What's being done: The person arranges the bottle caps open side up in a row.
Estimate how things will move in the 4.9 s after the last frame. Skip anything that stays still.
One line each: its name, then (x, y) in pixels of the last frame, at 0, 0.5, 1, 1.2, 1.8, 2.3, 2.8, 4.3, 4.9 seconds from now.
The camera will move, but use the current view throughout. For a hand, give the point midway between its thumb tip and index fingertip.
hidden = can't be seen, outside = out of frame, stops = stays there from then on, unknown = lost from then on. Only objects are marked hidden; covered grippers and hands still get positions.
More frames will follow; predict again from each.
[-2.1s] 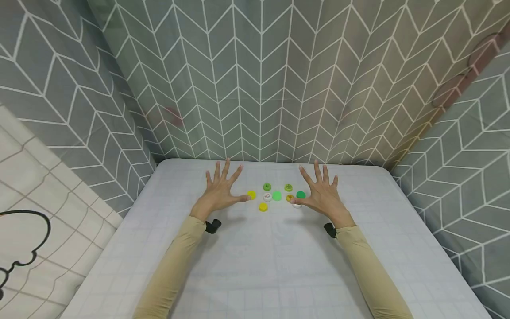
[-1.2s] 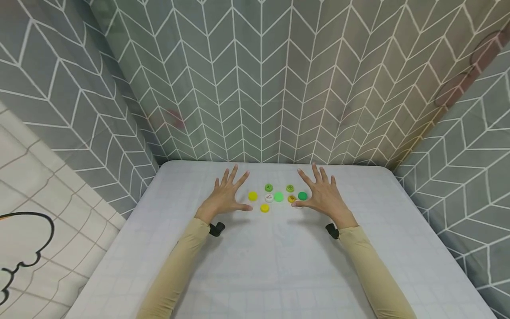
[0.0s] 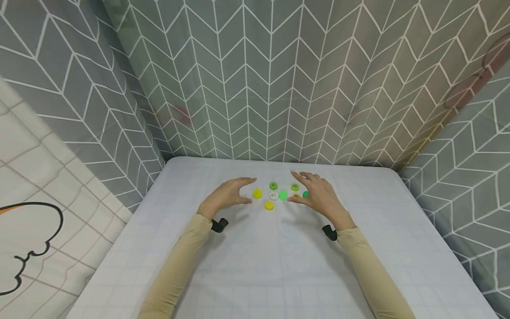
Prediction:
larger yellow bottle cap: (257, 194) (257, 194) (257, 194) (257, 194) (258, 193) (258, 193) (258, 194) (255, 210) (254, 208)
left hand: (252, 192) (248, 189) (247, 184) (250, 187) (254, 196) (254, 196) (255, 197) (251, 213) (250, 211)
right hand: (290, 187) (281, 180) (267, 183) (263, 187) (259, 195) (257, 196) (258, 198) (255, 212) (254, 211)

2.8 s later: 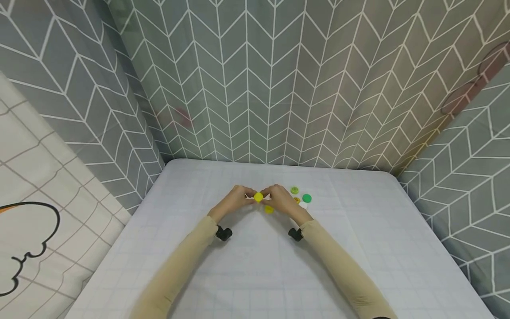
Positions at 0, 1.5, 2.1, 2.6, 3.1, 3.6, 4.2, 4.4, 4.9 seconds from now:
larger yellow bottle cap: (258, 197) (256, 213) (255, 211) (255, 216) (254, 223) (254, 233) stops
left hand: (256, 200) (252, 216) (250, 214) (250, 216) (249, 224) (249, 232) stops
right hand: (258, 201) (256, 215) (254, 214) (254, 215) (254, 224) (255, 231) stops

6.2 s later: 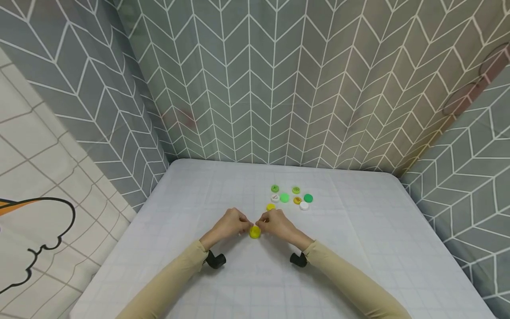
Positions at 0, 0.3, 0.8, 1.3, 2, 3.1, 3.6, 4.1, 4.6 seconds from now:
left hand: (249, 229) (250, 223) (250, 207) (249, 196) (260, 189) (266, 210) (268, 211) stops
right hand: (256, 227) (257, 219) (267, 206) (279, 199) (280, 193) (271, 210) stops

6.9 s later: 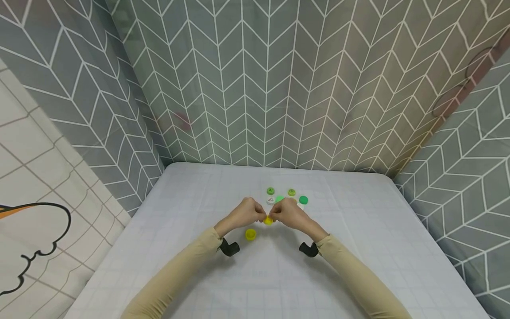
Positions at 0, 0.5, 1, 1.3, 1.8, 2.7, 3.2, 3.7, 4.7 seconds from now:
smaller yellow bottle cap: (268, 221) (267, 227) (266, 233) stops
left hand: (264, 221) (263, 227) (262, 232) (261, 234) (261, 235) (261, 234) (262, 234) (263, 224) (257, 204)
right hand: (268, 219) (267, 226) (265, 230) (264, 232) (263, 233) (263, 234) (264, 234) (265, 225) (279, 200)

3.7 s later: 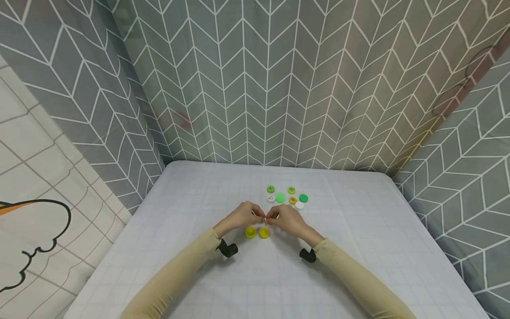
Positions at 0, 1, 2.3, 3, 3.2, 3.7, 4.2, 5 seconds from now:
left hand: (263, 222) (257, 202) (263, 183) (266, 189) (266, 190) (267, 190) (267, 190) (271, 187)
right hand: (265, 223) (279, 198) (275, 182) (271, 189) (270, 190) (270, 191) (270, 191) (272, 187)

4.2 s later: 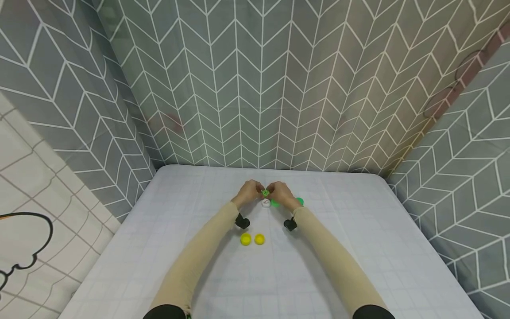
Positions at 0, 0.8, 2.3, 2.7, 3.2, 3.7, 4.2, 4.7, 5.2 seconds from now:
olive green printed bottle cap: (265, 192) (268, 189) (272, 202) (273, 213) (273, 230) (273, 237) stops
left hand: (262, 194) (266, 191) (268, 203) (269, 214) (269, 230) (268, 236) stops
right hand: (265, 195) (267, 191) (272, 201) (273, 212) (275, 229) (277, 235) (275, 236) stops

